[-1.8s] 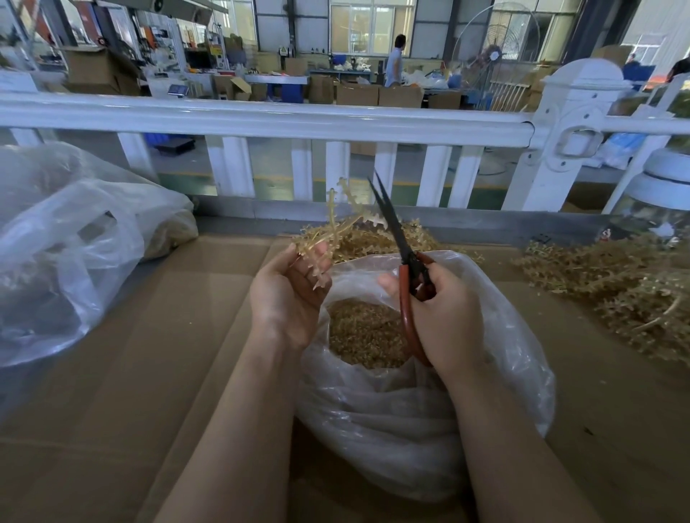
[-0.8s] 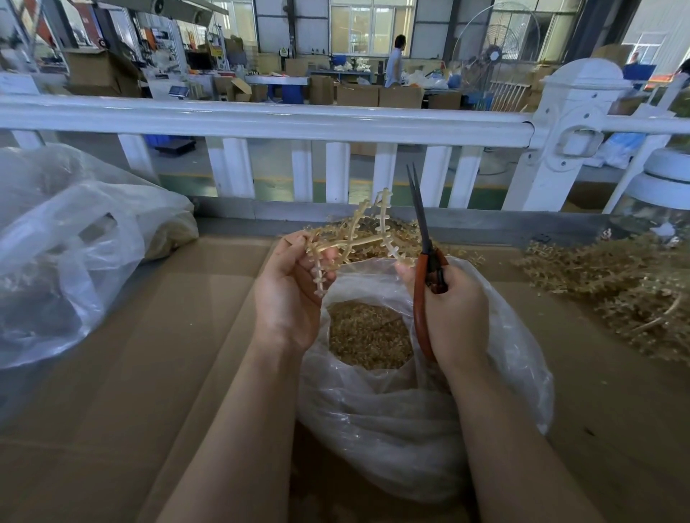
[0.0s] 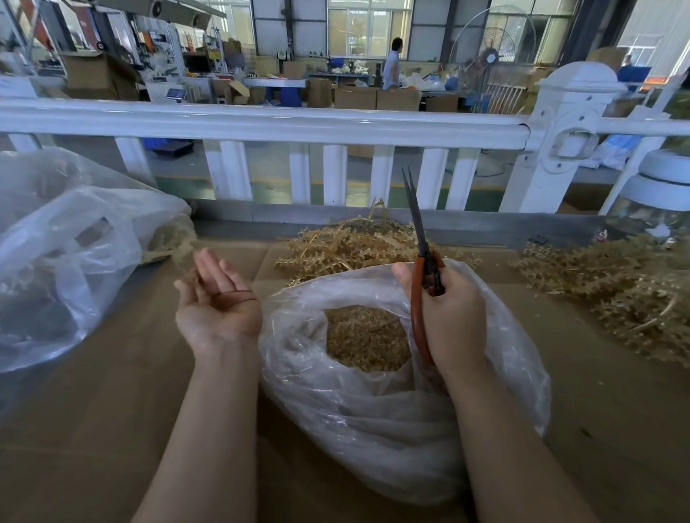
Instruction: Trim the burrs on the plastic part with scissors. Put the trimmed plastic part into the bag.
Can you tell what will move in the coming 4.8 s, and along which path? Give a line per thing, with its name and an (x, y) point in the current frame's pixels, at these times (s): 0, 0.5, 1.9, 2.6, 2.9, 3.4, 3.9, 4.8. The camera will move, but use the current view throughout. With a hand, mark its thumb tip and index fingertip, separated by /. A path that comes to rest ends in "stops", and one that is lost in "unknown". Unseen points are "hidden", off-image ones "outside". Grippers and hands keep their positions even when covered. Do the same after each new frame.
red-handled scissors: (424, 259) (421, 260) (438, 249) (436, 244) (441, 248) (441, 247) (445, 243) (419, 258)
gold plastic sprig: (181, 250) (182, 281) stops
gold plastic sprig: hidden hidden (389, 263) (381, 253) (368, 243) (377, 250) (373, 251) (360, 258)
left hand: (188, 270)/(202, 256) (309, 280)/(307, 250) (385, 293)/(392, 283) (387, 273)/(380, 256) (370, 258)/(363, 258) (359, 246)/(352, 201) (347, 231)/(349, 231) (332, 249)/(332, 259)
right hand: (404, 264)/(410, 290) (398, 265)/(407, 294) (400, 270)/(407, 266) (390, 282)/(397, 268) (402, 272)/(398, 267) (402, 277)/(407, 268) (407, 265)/(408, 255) (386, 274)/(392, 277)

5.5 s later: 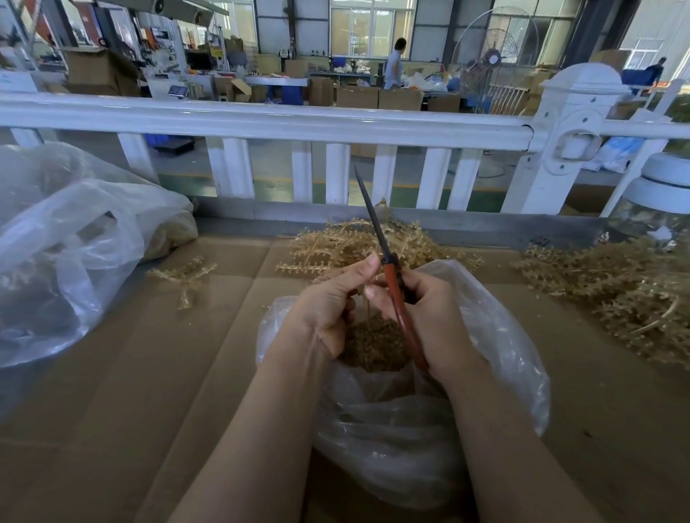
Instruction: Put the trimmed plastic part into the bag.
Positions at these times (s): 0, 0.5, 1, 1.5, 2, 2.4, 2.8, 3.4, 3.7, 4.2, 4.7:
red-handled scissors: (390, 267) (403, 262) (408, 260) (418, 257) (385, 279) stops
gold plastic sprig: (364, 298) (366, 301) (365, 288) (280, 219) (307, 236) (315, 229) (317, 232) (338, 228) stops
left hand: (383, 261)/(388, 269) (379, 262)/(376, 276) (373, 266)/(371, 257) (331, 235)/(324, 226) (339, 253)/(340, 242) (337, 254)/(338, 234) (341, 252)/(338, 246) (338, 255)/(348, 256) (341, 260)/(351, 261) (339, 256)/(341, 257) (339, 257)/(342, 263)
right hand: (364, 290)/(367, 283) (373, 279)/(377, 286) (378, 278)/(380, 277) (385, 270)/(397, 274) (356, 301)/(382, 288) (358, 302)/(388, 290) (360, 299)/(393, 301) (363, 299)/(397, 297) (360, 297)/(399, 302) stops

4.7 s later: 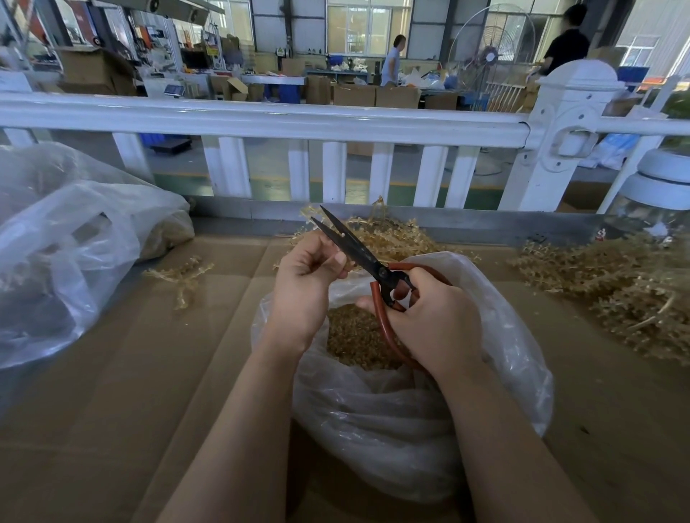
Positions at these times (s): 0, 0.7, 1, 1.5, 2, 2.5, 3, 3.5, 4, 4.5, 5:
gold plastic sprig: (336, 229) (340, 238) (344, 237) (347, 230) (349, 229) (355, 231) (350, 247) (353, 245) (357, 247) (361, 242) (364, 238)
left hand: (336, 255)/(340, 260) (324, 235)/(334, 241) (330, 246)/(337, 250) (332, 243)/(335, 245) (337, 251)/(336, 249) (342, 256)/(343, 250) (332, 249)/(339, 249) (338, 250)/(341, 253) (347, 254)/(353, 251) (339, 248)/(344, 247) (335, 248)/(343, 242)
right hand: (358, 295)/(397, 300) (359, 298)/(396, 301) (359, 298)/(390, 298) (357, 295)/(393, 301) (362, 295)/(394, 291) (359, 294)/(402, 301) (359, 293)/(398, 301) (360, 295)/(388, 286) (362, 293)/(390, 287) (362, 296)/(388, 287) (362, 296)/(392, 293)

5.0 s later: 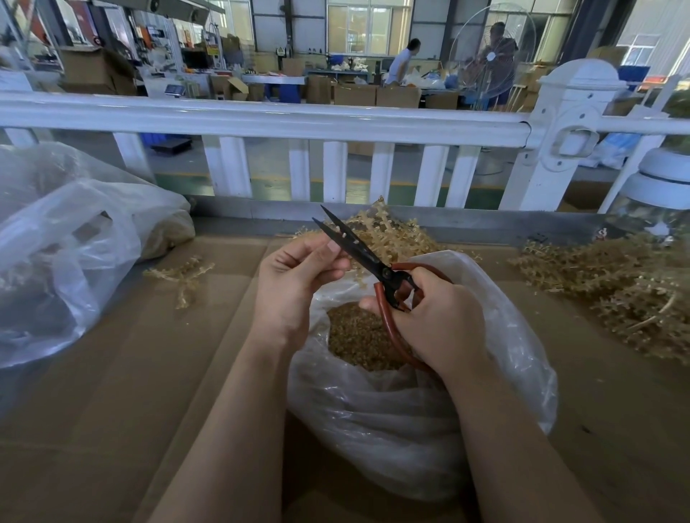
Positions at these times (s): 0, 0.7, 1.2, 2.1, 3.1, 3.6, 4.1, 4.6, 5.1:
red-handled scissors: (388, 278) (388, 278) (390, 276) (421, 257) (424, 251) (393, 272) (384, 280) stops
gold plastic sprig: (367, 237) (369, 238) (367, 244) (373, 255) (378, 248) (321, 230) (318, 228) (317, 228) (324, 230)
left hand: (337, 247)/(345, 241) (342, 253)/(349, 249) (349, 259)/(355, 256) (318, 244)/(326, 243) (387, 279)/(384, 277) (334, 245)/(334, 249) (331, 246)/(330, 252) (329, 248)/(324, 253) (337, 252)/(334, 258)
right hand: (364, 295)/(394, 292) (363, 293)/(393, 288) (366, 288)/(398, 292) (391, 262)/(403, 287) (390, 267)/(392, 268) (362, 293)/(384, 283) (357, 299)/(385, 292) (357, 301)/(381, 293) (358, 300)/(389, 299)

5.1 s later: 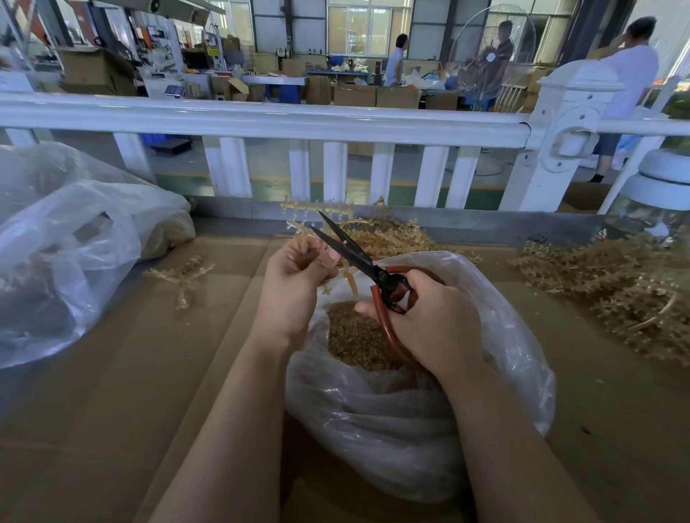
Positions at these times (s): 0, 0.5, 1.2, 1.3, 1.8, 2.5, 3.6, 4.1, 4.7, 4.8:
gold plastic sprig: (323, 231) (324, 229) (341, 245) (341, 245) (337, 243) (341, 236) (347, 248) stops
left hand: (337, 253)/(334, 259) (338, 254)/(341, 257) (345, 264)/(355, 264) (348, 264)/(356, 262) (344, 260)/(340, 261) (330, 246)/(333, 246) (345, 259)/(340, 267) (348, 263)/(345, 268) (334, 250)/(340, 255) (335, 251)/(337, 257)
right hand: (358, 301)/(389, 300) (359, 300)/(393, 300) (360, 300)/(393, 289) (361, 299)/(394, 292) (361, 294)/(399, 302) (360, 294)/(394, 290) (370, 287)/(399, 299) stops

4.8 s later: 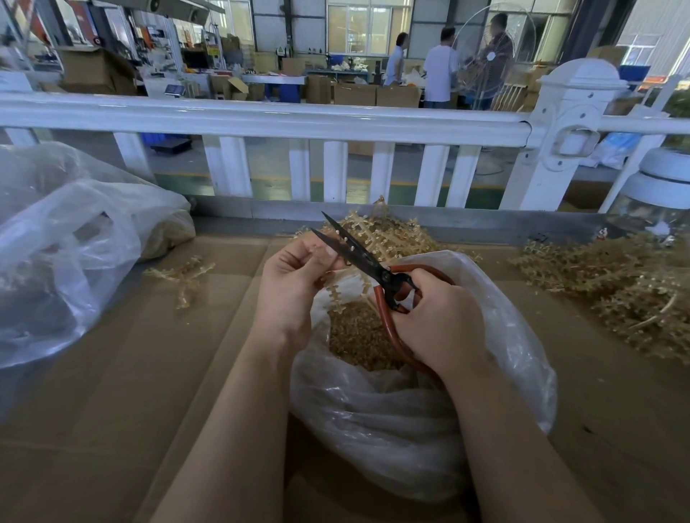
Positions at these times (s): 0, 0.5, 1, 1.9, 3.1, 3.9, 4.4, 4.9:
red-handled scissors: (388, 281) (388, 281) (387, 280) (392, 274) (423, 254) (410, 259) (393, 270) (388, 280)
gold plastic sprig: (351, 250) (351, 255) (350, 262) (348, 271) (370, 276) (347, 262) (322, 247) (320, 246)
left hand: (336, 250)/(339, 256) (341, 259)/(346, 260) (339, 258)/(344, 258) (328, 251)/(333, 249) (399, 324)/(389, 275) (383, 277)/(379, 287) (340, 251)/(347, 262) (333, 252)/(350, 252)
right hand: (373, 287)/(400, 301) (378, 287)/(398, 300) (378, 286)/(396, 298) (379, 278)/(395, 293) (395, 271)/(393, 276) (381, 279)/(380, 285) (366, 290)/(388, 281) (361, 297)/(395, 283)

